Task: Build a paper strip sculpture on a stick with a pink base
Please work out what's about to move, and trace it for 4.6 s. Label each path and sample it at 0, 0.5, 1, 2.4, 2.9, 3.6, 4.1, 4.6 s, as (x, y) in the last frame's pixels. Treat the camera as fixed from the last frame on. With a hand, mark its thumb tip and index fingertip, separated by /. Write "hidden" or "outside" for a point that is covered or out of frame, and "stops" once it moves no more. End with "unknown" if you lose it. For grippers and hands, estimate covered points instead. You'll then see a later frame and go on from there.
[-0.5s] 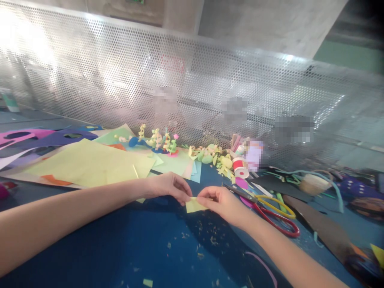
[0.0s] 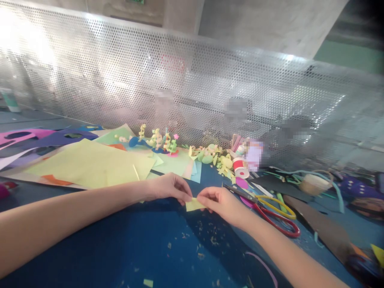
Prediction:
pale yellow paper rolled into a stick: (194, 205) (194, 200) (193, 200) (194, 199) (197, 193) (195, 195) (191, 197) (193, 199)
left hand: (192, 201)/(192, 199) (192, 198)/(193, 197) (192, 199)/(193, 198) (191, 201)/(192, 201) (191, 197)/(192, 197) (191, 195)/(192, 198) (192, 192)/(191, 202) (191, 199)/(193, 198)
right hand: (196, 198)/(196, 205) (198, 196)/(197, 199) (197, 198)/(197, 202) (198, 200)/(195, 202) (201, 198)/(199, 193) (201, 196)/(198, 196) (200, 196)/(195, 197) (198, 195)/(195, 200)

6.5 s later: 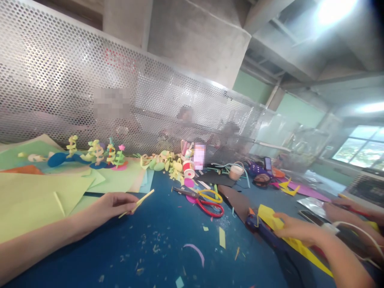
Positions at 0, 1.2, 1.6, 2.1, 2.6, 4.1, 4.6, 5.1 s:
pale yellow paper rolled into a stick: (138, 203) (136, 199) (133, 191) (126, 191) (128, 192) (127, 192) (131, 192) (128, 194)
blue hot glue gun: (264, 230) (260, 228) (247, 198) (158, 197) (156, 199) (173, 196) hidden hidden
left hand: (139, 205)/(141, 209) (137, 201)/(139, 206) (134, 195)/(135, 196) (127, 193)/(128, 194) (128, 195)/(130, 195) (129, 194)/(130, 194) (132, 196)/(132, 196) (130, 198)/(131, 197)

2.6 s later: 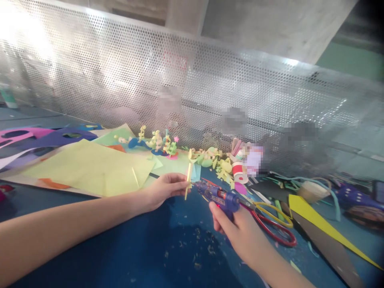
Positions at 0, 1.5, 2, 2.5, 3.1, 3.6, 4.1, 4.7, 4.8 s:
pale yellow paper rolled into a stick: (188, 181) (188, 181) (192, 182) (190, 184) (189, 183) (191, 185) (190, 187) (191, 192) (193, 191)
blue hot glue gun: (218, 197) (237, 199) hidden hidden (363, 277) stops
left hand: (190, 184)/(189, 184) (190, 183)/(189, 183) (193, 186)/(192, 185) (193, 188)/(191, 187) (191, 187)/(189, 187) (194, 192)/(191, 193) (193, 190)/(190, 194) (189, 180)/(189, 184) (188, 180)/(187, 184)
right hand: (211, 204)/(220, 229) (231, 207)/(243, 238) unknown

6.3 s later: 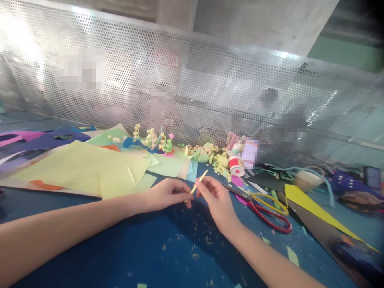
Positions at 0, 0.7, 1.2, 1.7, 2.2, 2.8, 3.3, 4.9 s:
pale yellow paper rolled into a stick: (198, 183) (194, 189) (198, 188) (208, 179) (241, 184) (239, 188) (219, 189) (218, 191)
pink paper disc: (238, 185) (238, 185) (238, 185) (238, 185) (239, 182) (224, 186) (212, 208) (212, 210)
left hand: (193, 197)/(194, 202) (193, 194)/(194, 202) (152, 180)/(164, 181) (135, 169)/(143, 165) (220, 219)/(221, 214) (208, 203)/(215, 197) (207, 213)/(211, 211) (214, 206)/(211, 205)
right hand: (198, 182)/(196, 183) (197, 182)/(192, 185) (200, 178)/(196, 182) (209, 168)/(207, 175) (240, 175)/(241, 180) (229, 177)/(228, 181) (220, 181)/(218, 189) (214, 196)/(213, 202)

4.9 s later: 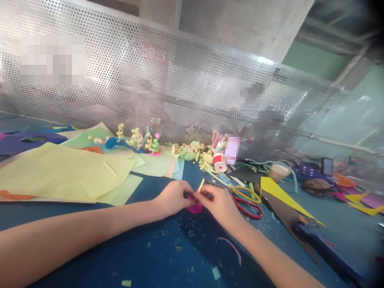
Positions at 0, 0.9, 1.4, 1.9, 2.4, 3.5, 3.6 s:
pale yellow paper rolled into a stick: (199, 189) (198, 191) (200, 192) (198, 190) (194, 179) stops
blue hot glue gun: (311, 235) (311, 235) (318, 242) (280, 226) (220, 202) (213, 198) (214, 198)
left hand: (196, 203)/(194, 202) (198, 200)/(195, 203) (197, 201)/(195, 204) (196, 200)/(196, 203) (193, 190)/(190, 195) stops

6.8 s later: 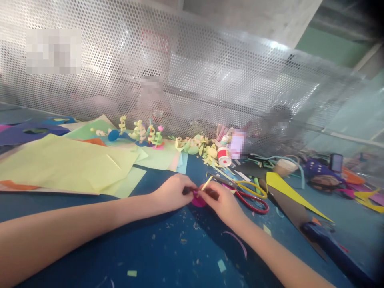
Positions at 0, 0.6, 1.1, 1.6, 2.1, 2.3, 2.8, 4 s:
left hand: (191, 194)/(198, 195) (188, 203)/(195, 203) (188, 203)/(196, 204) (188, 203)/(195, 204) (188, 204)/(196, 204) (189, 203)/(196, 204) (190, 201)/(194, 199) (191, 211)/(196, 203)

